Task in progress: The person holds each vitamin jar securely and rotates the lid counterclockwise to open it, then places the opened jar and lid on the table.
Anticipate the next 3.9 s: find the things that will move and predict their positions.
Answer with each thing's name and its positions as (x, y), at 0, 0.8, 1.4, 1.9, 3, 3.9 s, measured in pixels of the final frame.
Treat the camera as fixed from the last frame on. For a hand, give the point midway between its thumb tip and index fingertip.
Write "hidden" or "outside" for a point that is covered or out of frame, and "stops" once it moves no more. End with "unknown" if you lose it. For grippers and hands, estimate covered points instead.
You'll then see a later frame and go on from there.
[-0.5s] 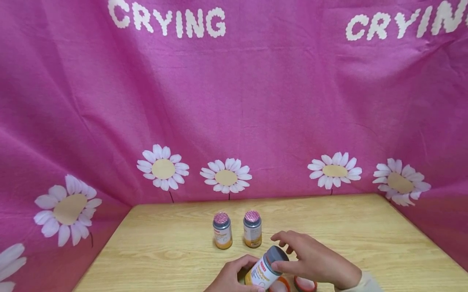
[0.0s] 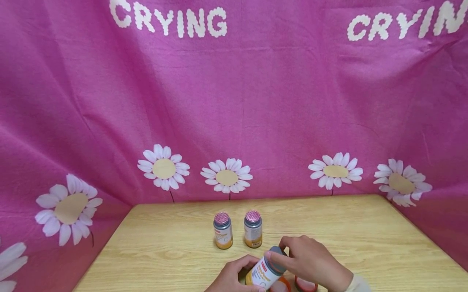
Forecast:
vitamin jar with white and yellow label: (263, 274) (263, 275) (264, 272) (264, 270) (243, 247) (239, 245)
gray jar lid with orange inside: (277, 259) (281, 258) (286, 252) (291, 247) (282, 261) (284, 264)
left hand: (264, 267) (265, 266) (264, 266) (264, 266) (247, 243) (243, 243)
right hand: (273, 251) (277, 258) (282, 251) (288, 243) (281, 256) (284, 263)

